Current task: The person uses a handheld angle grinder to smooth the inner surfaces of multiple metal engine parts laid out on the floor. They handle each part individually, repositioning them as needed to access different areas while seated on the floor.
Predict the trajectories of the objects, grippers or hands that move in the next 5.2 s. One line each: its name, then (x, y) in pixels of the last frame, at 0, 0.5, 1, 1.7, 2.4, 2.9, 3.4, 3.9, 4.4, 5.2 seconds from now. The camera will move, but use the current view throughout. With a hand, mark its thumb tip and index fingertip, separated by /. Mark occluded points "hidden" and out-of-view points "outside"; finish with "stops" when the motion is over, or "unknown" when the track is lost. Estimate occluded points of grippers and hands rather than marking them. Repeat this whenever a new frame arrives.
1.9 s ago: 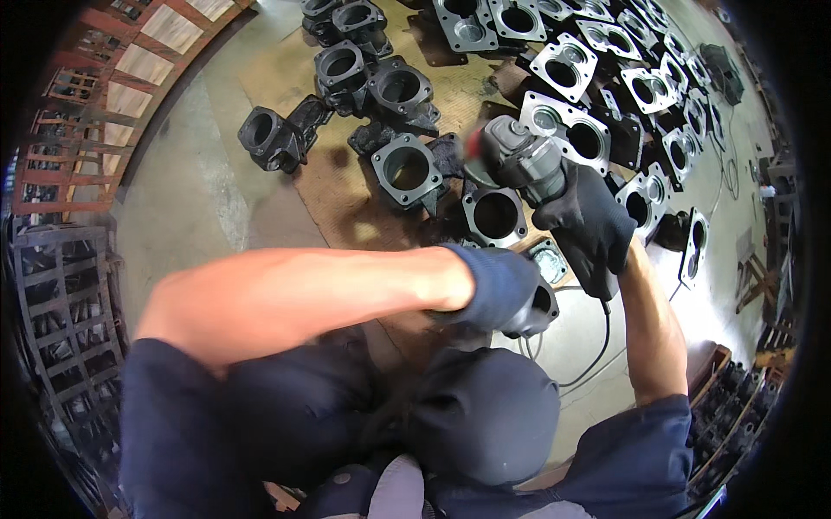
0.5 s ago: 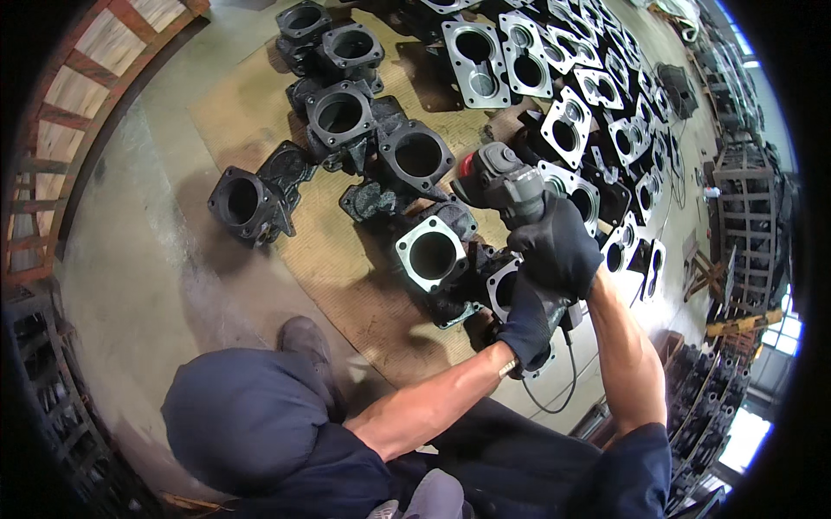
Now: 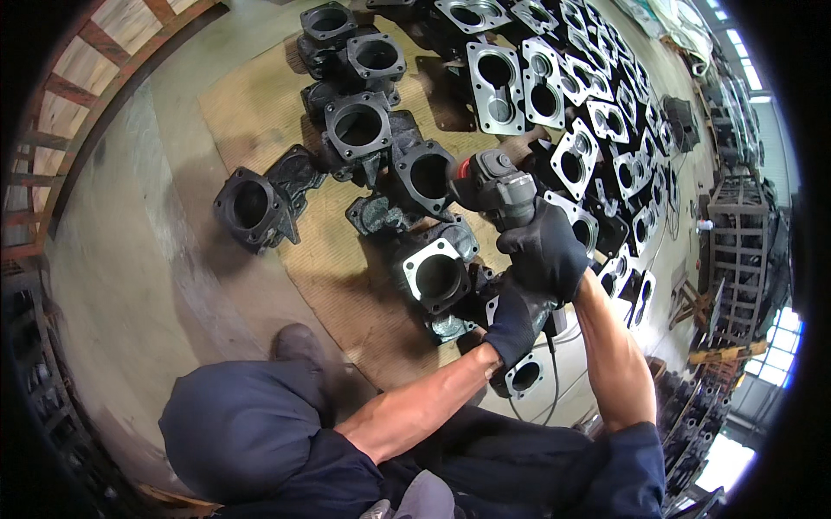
corded angle grinder: (518, 218) (521, 218) (501, 196) (492, 188) (492, 186) (481, 200) (498, 216) (474, 231) (482, 236) (488, 242)
left hand: (555, 292)/(549, 269) (560, 288)/(554, 266) (550, 270)/(539, 245) (547, 261)/(537, 236) (549, 262)/(538, 231) (541, 271)/(525, 244) (548, 288)/(538, 260) (537, 294)/(525, 266) (545, 302)/(538, 275) (541, 307)/(533, 281)
right hand: (509, 247)/(512, 227) (513, 242)/(514, 219) (491, 225)/(489, 200) (488, 219)/(489, 197) (491, 217)/(490, 194) (474, 230)/(474, 207) (481, 243)/(484, 216) (465, 254)/(469, 223) (482, 261)/(484, 230) (481, 269)/(486, 238)

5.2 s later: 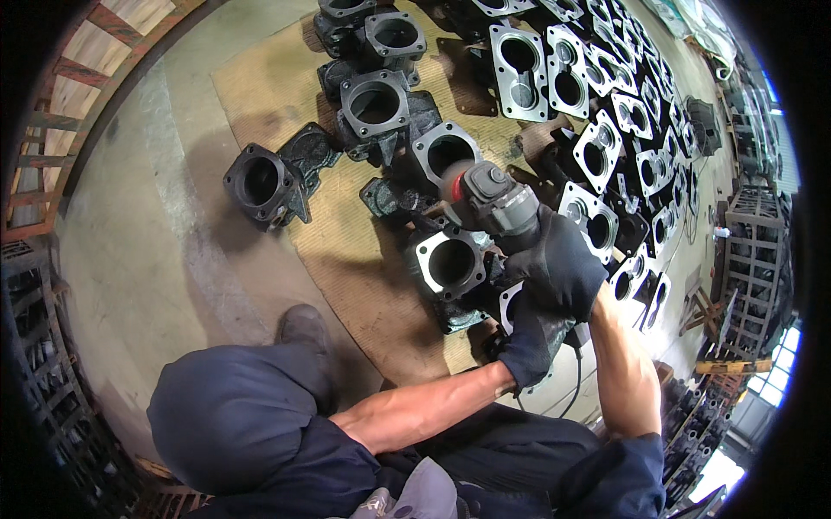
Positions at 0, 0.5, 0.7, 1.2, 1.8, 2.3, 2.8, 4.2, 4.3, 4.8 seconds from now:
corded angle grinder: (519, 232) (545, 243) (541, 228) (550, 245) (552, 244) (545, 235) (553, 234) (535, 255) (536, 260) (568, 226)
left hand: (566, 306)/(561, 278) (583, 315)/(580, 288) (574, 304)/(572, 278) (581, 326)/(579, 294) (574, 309)/(574, 286) (581, 313)/(576, 284) (586, 306)/(581, 276) (554, 314)/(563, 302) (561, 329)/(569, 315) (595, 311)/(598, 301)
right hand: (511, 259)/(518, 227) (533, 267)/(546, 236) (527, 255)/(538, 228) (537, 275)/(546, 241) (532, 261)/(539, 229) (541, 261)/(547, 227) (542, 257)/(548, 224) (530, 267)/(542, 243) (531, 275)/(545, 248) (565, 252)/(571, 219)

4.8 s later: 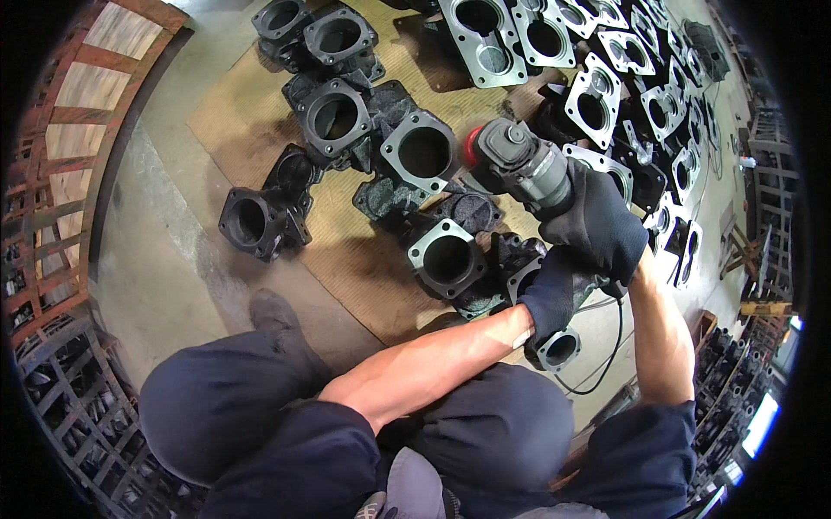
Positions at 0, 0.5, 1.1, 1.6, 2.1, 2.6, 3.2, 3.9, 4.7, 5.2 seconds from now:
corded angle grinder: (551, 195) (508, 228) (457, 160) (432, 119) (426, 105) (409, 107) (393, 122) (386, 123) (396, 148) (399, 139)
left hand: (599, 279)/(602, 266) (557, 302)/(561, 283) (536, 244)/(527, 212) (520, 205)/(512, 173) (517, 189)/(509, 159) (502, 181)/(495, 152) (493, 185)/(490, 162) (495, 192)/(482, 165) (495, 226)/(489, 202) (488, 222)/(486, 199)
right hand: (547, 230)/(550, 190) (494, 259)/(503, 221) (436, 186)/(440, 156) (411, 157)/(411, 133) (412, 148)/(409, 122) (390, 144)/(395, 116) (376, 146)/(386, 117) (373, 152)/(383, 122) (381, 179)/(390, 143) (370, 171)/(384, 136)

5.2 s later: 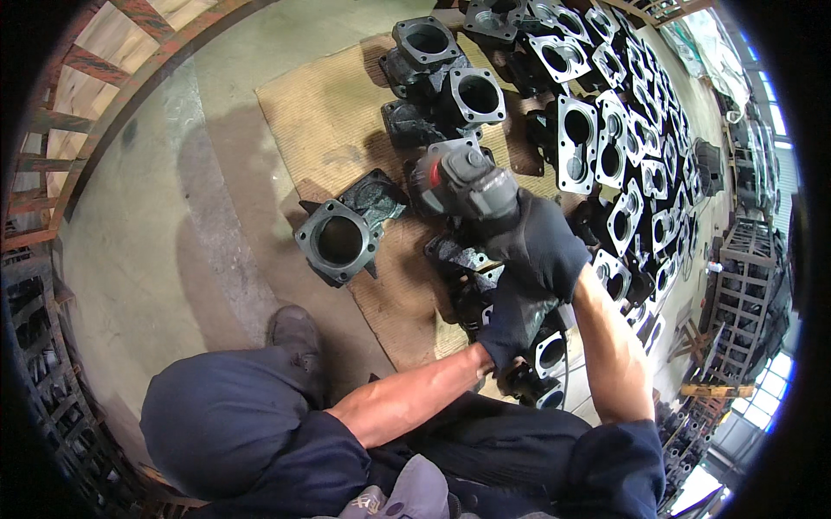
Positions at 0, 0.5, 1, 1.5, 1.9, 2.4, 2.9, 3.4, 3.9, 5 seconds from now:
corded angle grinder: (499, 217) (485, 214) (517, 246) (516, 257) (521, 247) (527, 258) (544, 240) (521, 204) (535, 240) (650, 124)
left hand: (543, 298)/(544, 280) (535, 298)/(535, 282) (552, 329)/(552, 301) (554, 331)/(553, 311) (556, 323)/(555, 302) (560, 335)/(553, 305) (572, 314)/(569, 287) (554, 284)/(556, 267) (560, 322)/(562, 299) (644, 213)/(631, 209)
right hand: (483, 242)/(490, 212) (480, 245)/(487, 215) (505, 272)/(516, 243) (498, 281)/(514, 247) (512, 270)/(518, 242) (519, 283)/(523, 251) (534, 266)/(535, 240) (512, 233)/(515, 207) (523, 271)/(521, 241) (639, 128)/(630, 122)

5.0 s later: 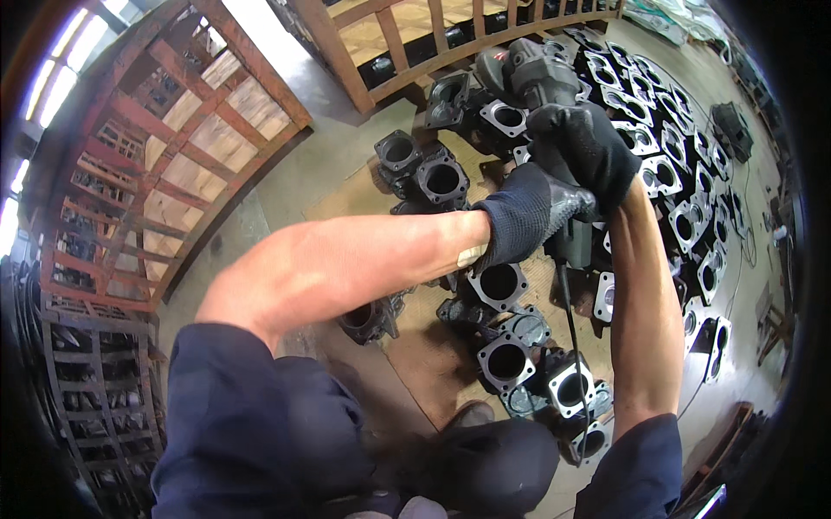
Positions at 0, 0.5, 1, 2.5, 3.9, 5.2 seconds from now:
corded angle grinder: (554, 123) (676, 198) (719, 412) (547, 147) (499, 197) (485, 196)
left hand: (589, 209)/(583, 212) (651, 213)/(658, 229) (728, 389)/(738, 397) (577, 264)/(581, 238) (536, 263)/(541, 267) (526, 254)/(533, 256)
right hand: (545, 133)/(535, 134) (626, 117)/(624, 99) unknown

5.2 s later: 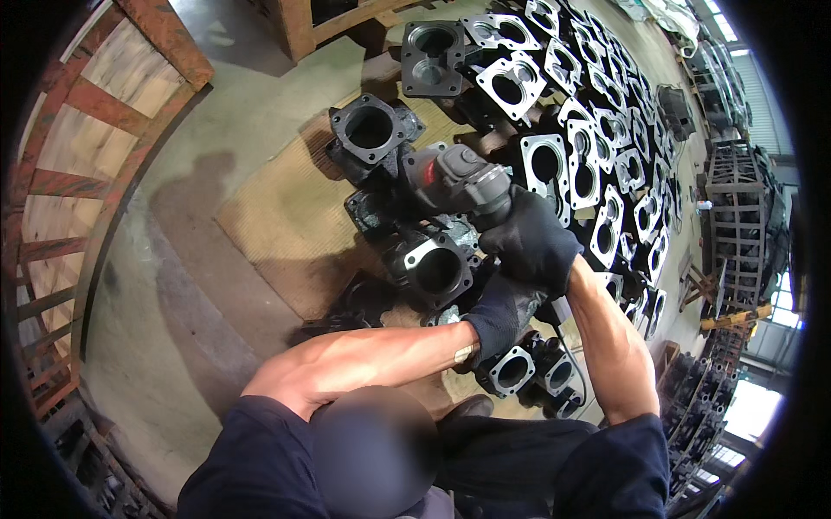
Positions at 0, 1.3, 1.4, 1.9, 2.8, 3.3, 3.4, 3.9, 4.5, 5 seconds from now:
corded angle grinder: (493, 211) (483, 222) (486, 224) (482, 220) (493, 245) (508, 249) (510, 247) (509, 252) (487, 262) (508, 212)
left hand: (544, 287)/(547, 286) (537, 303)/(539, 297) (537, 304)/(539, 297) (537, 304)/(537, 298) (538, 321)/(543, 311) (548, 321)/(555, 313) (549, 322)/(557, 312) (545, 334)/(550, 324) (533, 342)/(540, 334) (540, 299)/(547, 293)
right hand: (492, 237)/(496, 213) (480, 249)/(483, 220) (480, 251)/(483, 221) (478, 248)/(485, 221) (485, 274)/(494, 244) (499, 279)/(507, 250) (501, 276)/(509, 249) (498, 285)/(506, 256) (481, 288)/(494, 254) (507, 239)/(508, 218)

